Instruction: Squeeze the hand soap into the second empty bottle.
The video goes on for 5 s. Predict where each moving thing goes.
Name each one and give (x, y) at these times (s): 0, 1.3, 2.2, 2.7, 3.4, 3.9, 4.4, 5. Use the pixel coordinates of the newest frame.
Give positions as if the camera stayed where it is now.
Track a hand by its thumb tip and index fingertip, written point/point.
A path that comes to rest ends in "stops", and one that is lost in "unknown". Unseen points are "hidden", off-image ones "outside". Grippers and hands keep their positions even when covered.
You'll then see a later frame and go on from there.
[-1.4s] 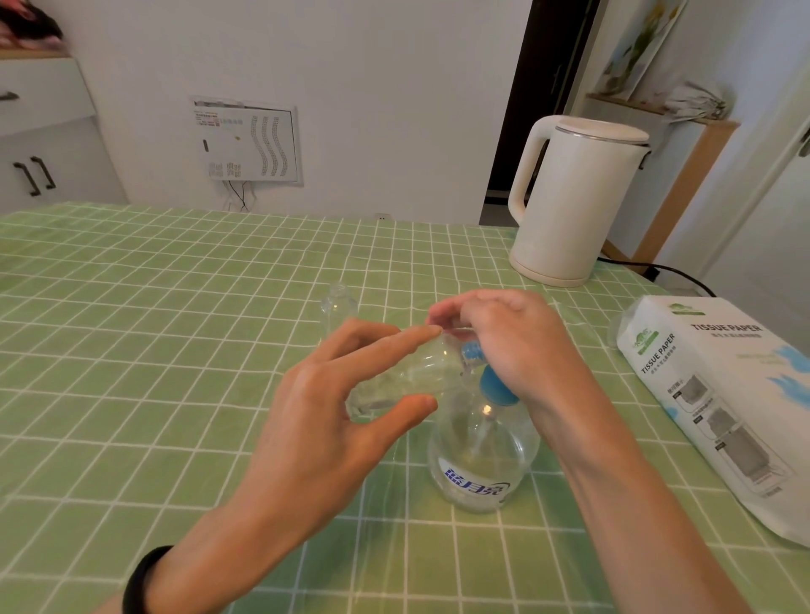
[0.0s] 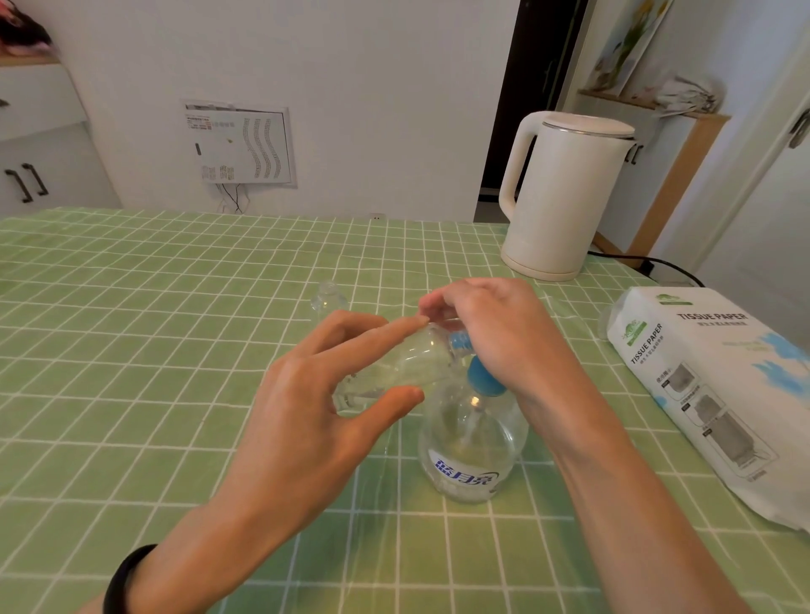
right hand: (448, 293)/(416, 310) (447, 297)/(416, 321) (442, 286)/(418, 318) (444, 279)/(432, 312) (448, 286)/(418, 307) (446, 284)/(427, 314) (446, 287)/(433, 311) (447, 287)/(439, 311)

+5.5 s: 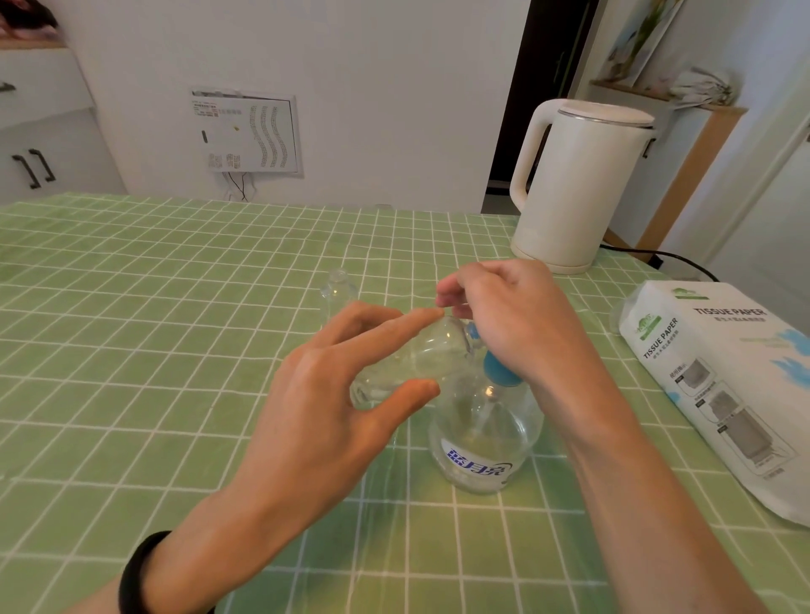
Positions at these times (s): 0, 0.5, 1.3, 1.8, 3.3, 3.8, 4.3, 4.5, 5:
right hand: (461, 280)/(452, 307) (458, 287)/(433, 313) (457, 274)/(441, 304) (457, 278)/(447, 306) (454, 289)/(435, 320) (456, 288)/(434, 318) (453, 275)/(449, 303) (455, 288)/(447, 315) (455, 282)/(451, 307)

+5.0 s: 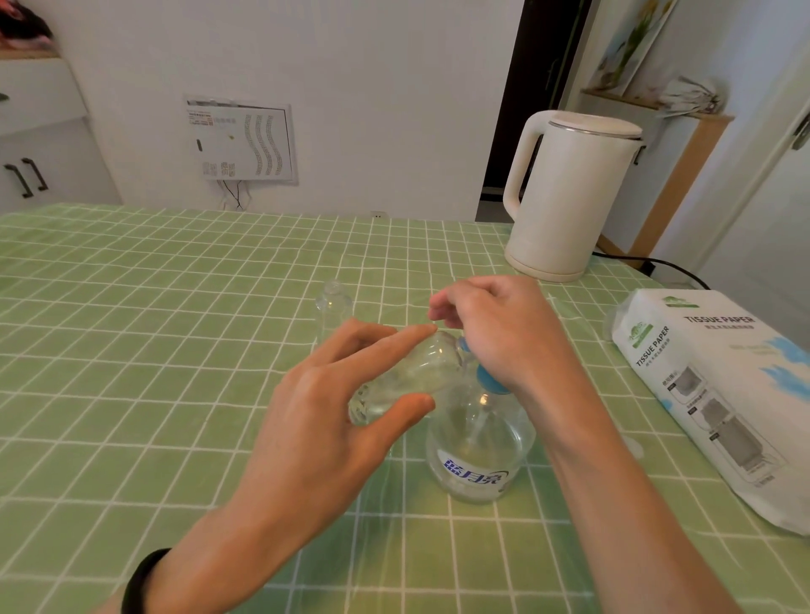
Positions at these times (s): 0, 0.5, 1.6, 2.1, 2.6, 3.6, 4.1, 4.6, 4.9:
right hand: (449, 293)/(446, 318) (454, 287)/(447, 315) (454, 283)/(446, 309) (455, 284)/(446, 311) (457, 290)/(445, 317) (454, 299)/(442, 326) (453, 298)/(440, 324) (452, 299)/(423, 318) (449, 288)/(441, 315)

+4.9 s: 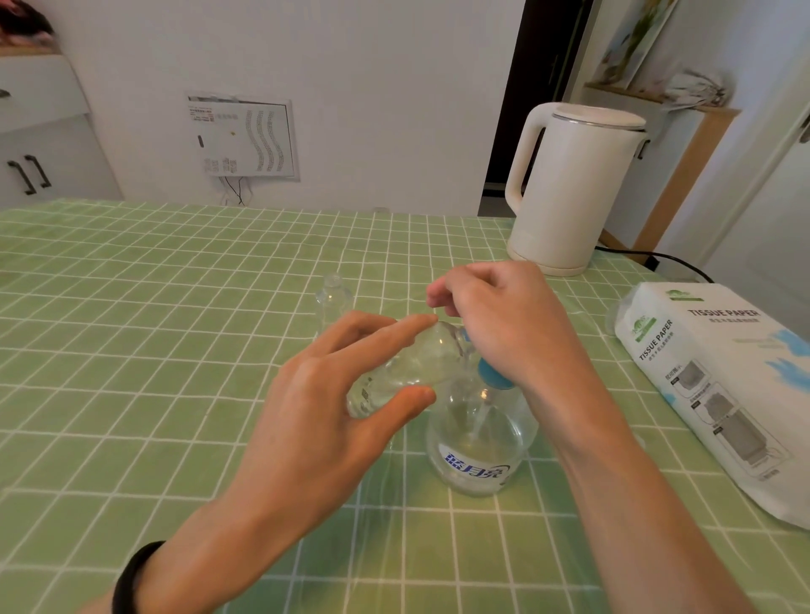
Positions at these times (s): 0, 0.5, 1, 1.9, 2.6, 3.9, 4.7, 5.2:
right hand: (450, 280)/(441, 308) (452, 286)/(437, 313) (455, 292)/(428, 319) (456, 279)/(444, 305) (456, 287)/(427, 312) (463, 293)/(448, 314) (458, 276)/(443, 302) (454, 277)/(441, 303)

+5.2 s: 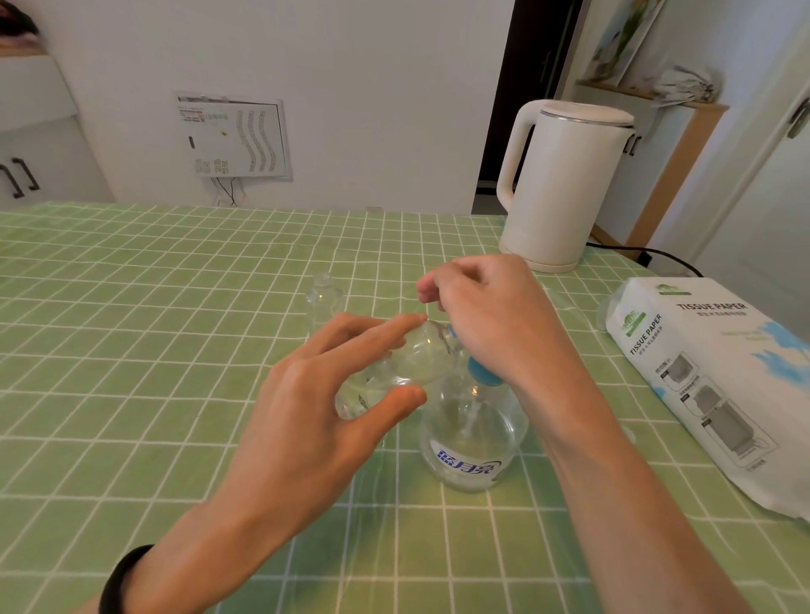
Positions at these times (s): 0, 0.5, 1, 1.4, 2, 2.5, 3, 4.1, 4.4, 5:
right hand: (443, 274)/(431, 301) (445, 276)/(433, 303) (453, 280)/(438, 308) (449, 286)/(434, 310) (447, 289)/(421, 318) (451, 284)/(435, 307) (448, 275)/(433, 302) (445, 277)/(433, 305) (443, 290)/(419, 322) (444, 284)/(428, 315)

